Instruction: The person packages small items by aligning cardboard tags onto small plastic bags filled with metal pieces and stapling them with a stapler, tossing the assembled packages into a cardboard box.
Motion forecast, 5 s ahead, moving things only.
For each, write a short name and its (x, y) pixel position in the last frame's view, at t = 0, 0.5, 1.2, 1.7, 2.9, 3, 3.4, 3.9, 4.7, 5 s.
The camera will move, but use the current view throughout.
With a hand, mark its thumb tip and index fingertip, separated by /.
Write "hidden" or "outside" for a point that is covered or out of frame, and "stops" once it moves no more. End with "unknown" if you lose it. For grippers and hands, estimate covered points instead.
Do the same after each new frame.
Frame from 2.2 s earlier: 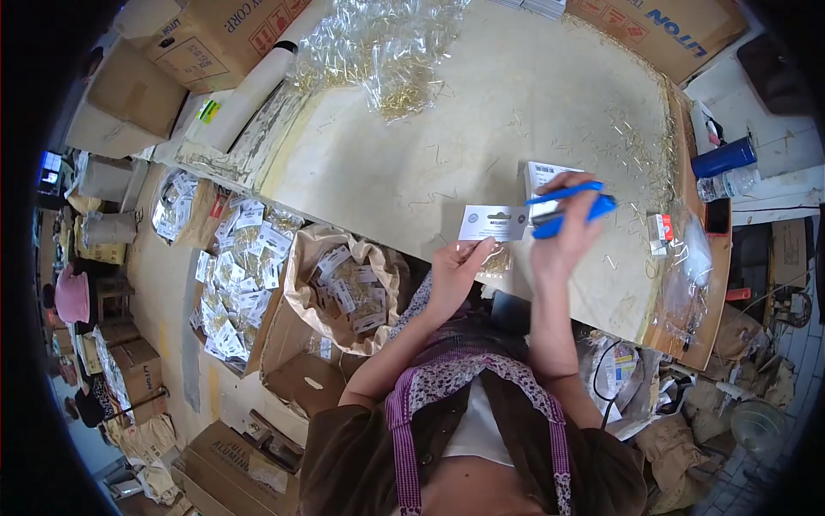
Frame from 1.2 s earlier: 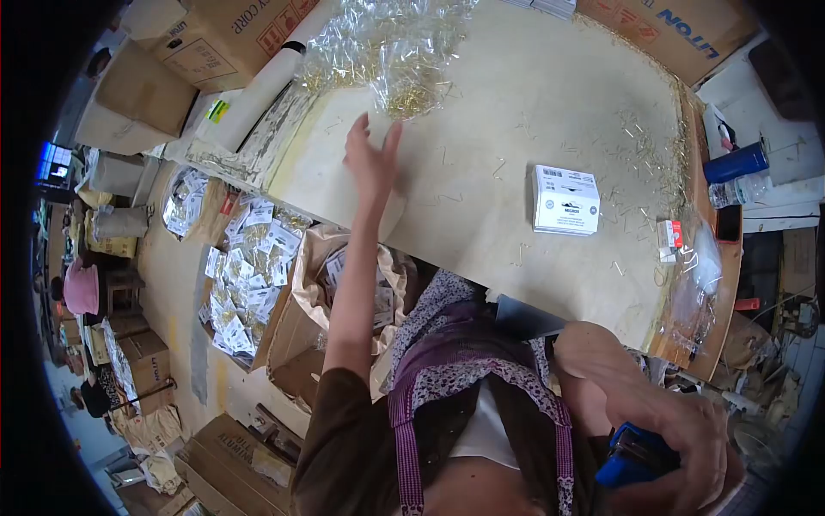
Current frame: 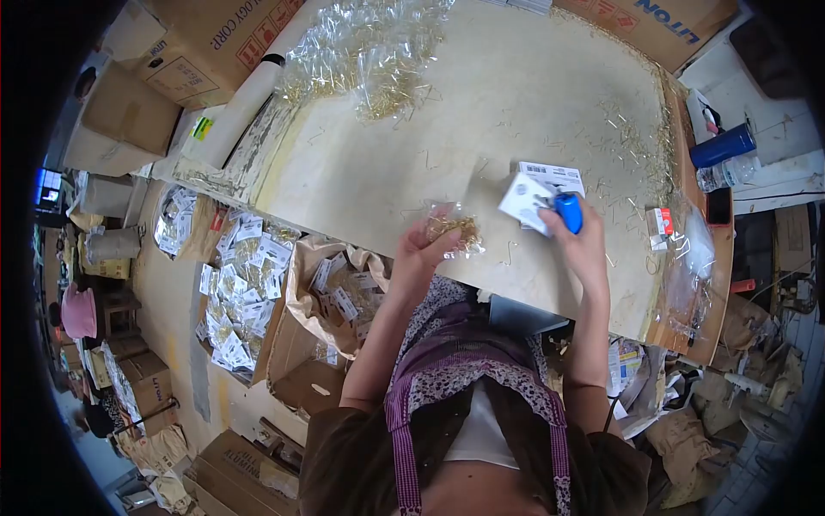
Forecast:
blue stapler: (569, 212) (517, 209) (529, 210) (515, 225) (582, 228) (583, 214) (580, 203) (572, 208) (531, 194) (529, 195)
small clear bag of metal pieces: (450, 231) (471, 253) (493, 257) (490, 259) hidden hidden hidden hidden hidden hidden
white cardboard tag: (528, 203) (472, 225) (485, 237) (490, 241) hidden hidden hidden hidden hidden hidden
small clear bag of metal pieces: hidden hidden hidden hidden hidden hidden (368, 113) (434, 219) (473, 245) (475, 247)
white cardboard tag: (554, 178) (554, 178) (554, 178) (554, 178) (554, 178) (554, 178) (554, 178) (525, 193) (478, 215) (481, 224)
left hand: (456, 233)/(455, 212) (469, 243)/(474, 234) (482, 253)/(483, 240) (492, 257)/(496, 261) (354, 166)/(349, 158) (360, 131)/(338, 126) (373, 118)/(359, 120) (442, 222)/(441, 200) (467, 237)/(472, 229) (471, 249)/(470, 237)
right hand: (543, 212)/(559, 204) (491, 217)/(505, 208) (529, 184)/(514, 202) (514, 207)/(499, 209) (566, 207)/(573, 213) (562, 204)/(572, 201) (561, 220)/(574, 180) (544, 204)/(555, 203) (528, 171)/(514, 181) (526, 175)/(511, 185)

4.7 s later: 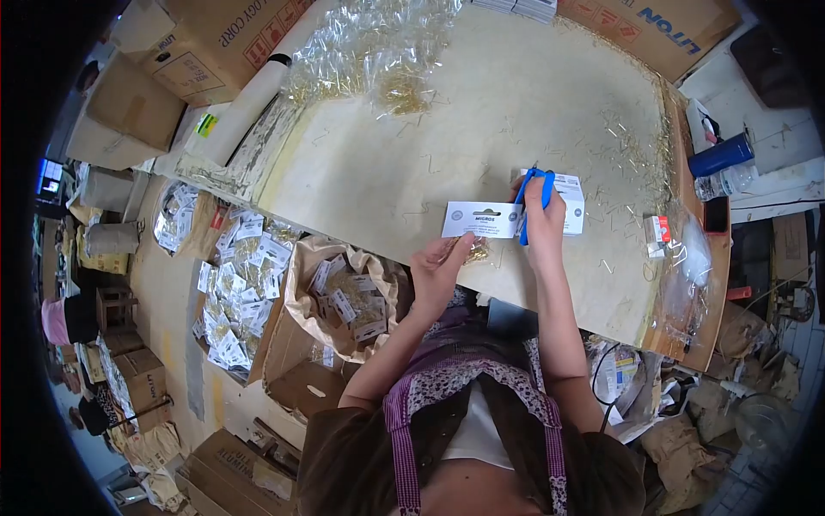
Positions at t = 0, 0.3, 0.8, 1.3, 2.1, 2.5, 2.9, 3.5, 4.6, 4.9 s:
blue stapler: (532, 200) (530, 201) (529, 209) (526, 216) (520, 229) (567, 223) (574, 234) (582, 223) (512, 277) (514, 278)
small clear bag of metal pieces: (474, 249) (476, 251) (487, 258) (485, 251) (487, 266) (472, 266) (356, 305) hidden hidden hidden
white cardboard tag: (481, 219) (483, 228) (486, 236) (485, 232) (493, 249) (474, 232) (363, 290) hidden hidden hidden
small clear bag of metal pieces: hidden hidden hidden hidden hidden hidden hidden (388, 109) (478, 288) (469, 290)
left hand: (468, 240)/(474, 233) (472, 253)/(471, 241) (478, 259)/(478, 246) (480, 250)/(481, 242) (492, 265)/(497, 260) (461, 254)/(460, 242) (324, 242)/(310, 234) (395, 115)/(378, 113) (472, 287)/(472, 283) (459, 274)/(476, 261)
right hand: (530, 177)/(515, 187) (528, 181)/(513, 190) (528, 188)/(514, 207) (525, 198)/(514, 200) (525, 206)/(508, 215) (600, 214)/(571, 201) (558, 209)/(565, 215) (564, 212)/(573, 208) (488, 271)/(496, 269) (494, 263)/(503, 263)

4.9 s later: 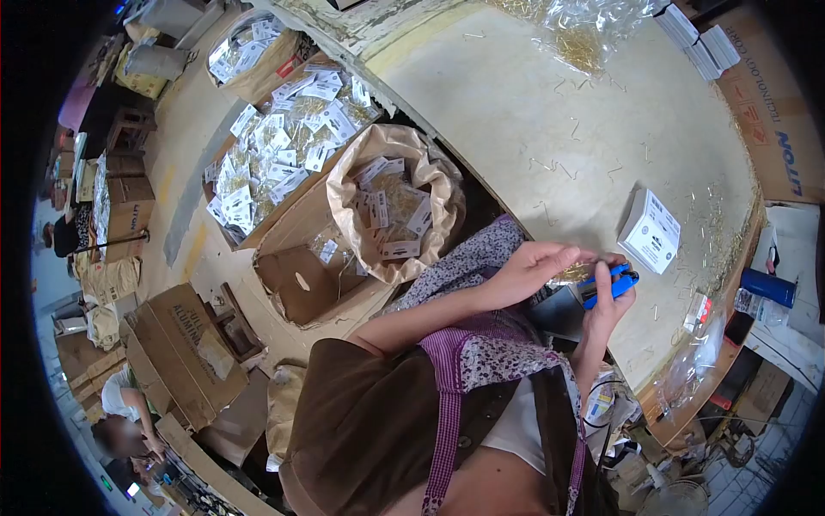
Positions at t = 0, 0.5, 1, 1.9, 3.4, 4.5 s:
blue stapler: (610, 284) (661, 266) (679, 252) (618, 246) (618, 250) (584, 314)
small clear bag of metal pieces: (571, 272) (567, 255) (551, 247) (558, 266) (558, 265) (556, 240)
white cardboard tag: (651, 231) (651, 231) (647, 228) (569, 231) (573, 252) (580, 215)
left hand: (574, 253)/(589, 249) (569, 260)/(573, 248) (553, 247)/(559, 232) (564, 257)/(569, 246) (568, 268)/(571, 270) (560, 323)/(574, 302)
right hand: (601, 260)/(606, 264) (639, 253)/(668, 239) (658, 254)/(677, 222) (595, 243)/(608, 235) (638, 235)/(610, 231) (594, 313)/(603, 306)

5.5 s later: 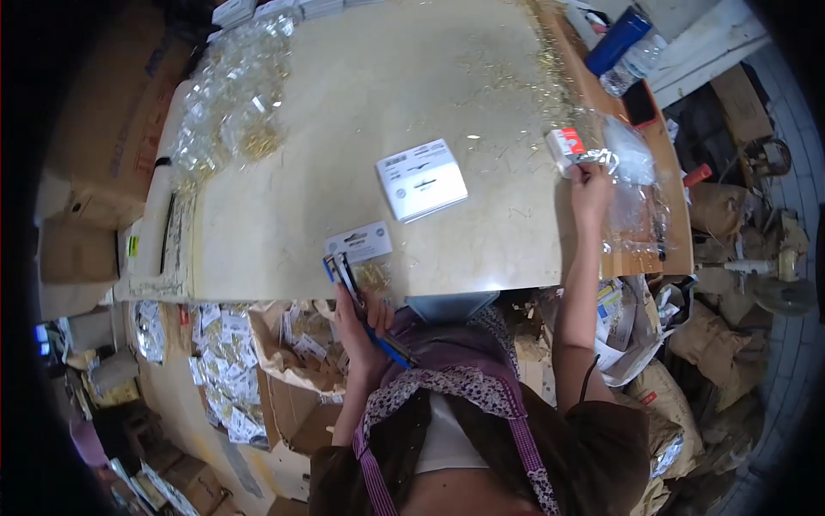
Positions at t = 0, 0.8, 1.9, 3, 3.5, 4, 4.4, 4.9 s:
blue stapler: (361, 310) (339, 319) (345, 319) (375, 312) (373, 314) (373, 315) (351, 306) (388, 284)
strip of staples: hidden (579, 188) (487, 200) (379, 257) (370, 255) hidden hidden hidden
left hand: (335, 288)/(362, 288) (308, 295)/(335, 292) (313, 295)/(340, 301) (353, 278)/(383, 300) (351, 279)/(381, 304) (352, 279)/(382, 303) (312, 288)/(349, 289) (382, 296)/(365, 271)
right hand: (577, 169)/(582, 166) (592, 195)/(594, 196) (503, 205)/(513, 208) (409, 255)/(390, 247) (410, 254)/(384, 244) (386, 260)/(373, 247) (398, 335)/(370, 291) (403, 297)/(390, 265)

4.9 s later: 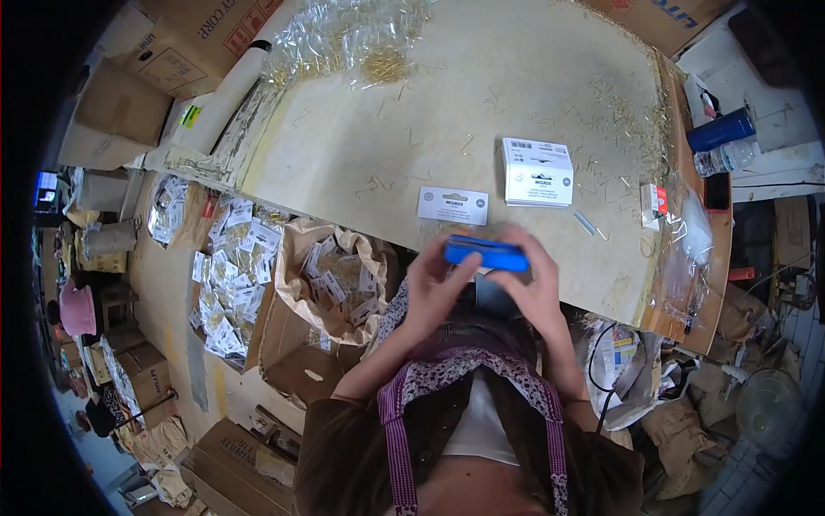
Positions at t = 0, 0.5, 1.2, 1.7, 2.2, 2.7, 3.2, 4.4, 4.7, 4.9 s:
blue stapler: (486, 254) (526, 252) (523, 235) (526, 244) (562, 231) (531, 235) (533, 231) (580, 196) (560, 211) (546, 205)
small clear bag of metal pieces: (445, 231) (445, 231) (465, 248) (470, 252) (479, 265) (498, 268) (501, 271) hidden hidden hidden
white cardboard tag: (452, 205) (452, 205) (473, 213) (477, 215) (493, 236) (507, 245) (506, 247) hidden hidden hidden
small clear bag of metal pieces: hidden hidden hidden hidden hidden hidden hidden (411, 125) (438, 203) (448, 214)
white cardboard tag: (538, 172) (538, 172) (538, 172) (538, 172) (538, 172) (538, 172) (538, 172) (540, 177) (523, 184) (502, 182)
left hand: (481, 264)/(469, 233) (434, 223)/(421, 204) (441, 226)/(437, 212) (442, 228)/(442, 220) (455, 248)/(452, 245) (483, 262)/(479, 258) (489, 265)/(485, 259) (394, 127)/(393, 116) (446, 205)/(443, 188) (462, 220)/(456, 199)
right hand: (491, 273)/(494, 238) (520, 233)/(502, 230) (502, 216)/(501, 220) (512, 223)/(506, 224) (569, 202)/(554, 196) (541, 208)/(521, 215) (547, 206)/(523, 211) (552, 187)/(569, 182) (533, 195)/(540, 188) (517, 191)/(526, 190)

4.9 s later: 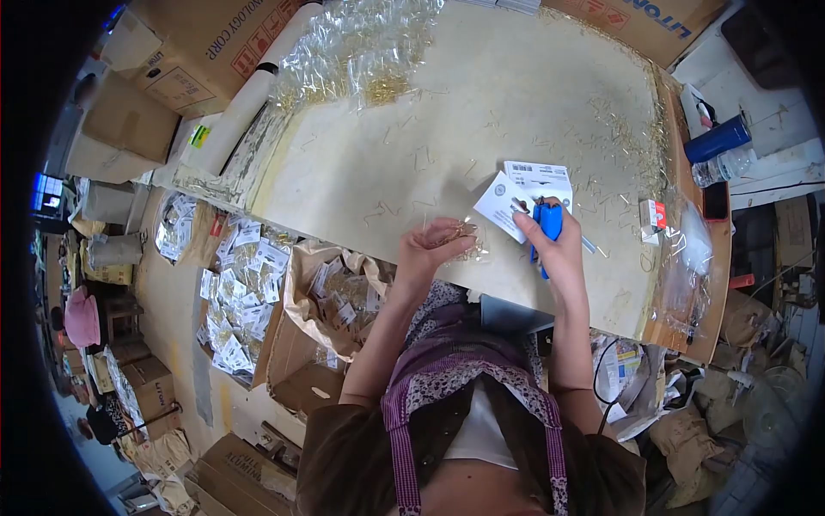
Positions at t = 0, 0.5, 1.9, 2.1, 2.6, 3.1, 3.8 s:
blue stapler: (547, 228) (516, 222) (531, 226) (523, 227) (502, 241) (563, 209) (543, 204)
small clear bag of metal pieces: (454, 239) (475, 262) (492, 275) (490, 269) (474, 268) hidden hidden
white cardboard tag: (504, 206) (471, 227) (487, 253) (485, 246) (480, 253) hidden hidden
white cardboard tag: (541, 181) (541, 181) (541, 181) (541, 181) (541, 181) (541, 181) (493, 195)
left hand: (467, 244)/(461, 224) (478, 260)/(477, 241) (486, 272)/(491, 262) (487, 266)/(489, 263) (481, 272)/(483, 274) (383, 101)/(346, 92) (460, 228)/(461, 206)
right hand: (519, 216)/(528, 214) (487, 232)/(504, 221) (531, 197)/(521, 212) (528, 202)/(517, 213) (511, 216)/(501, 219) (546, 215)/(563, 178) (516, 202)/(529, 197)

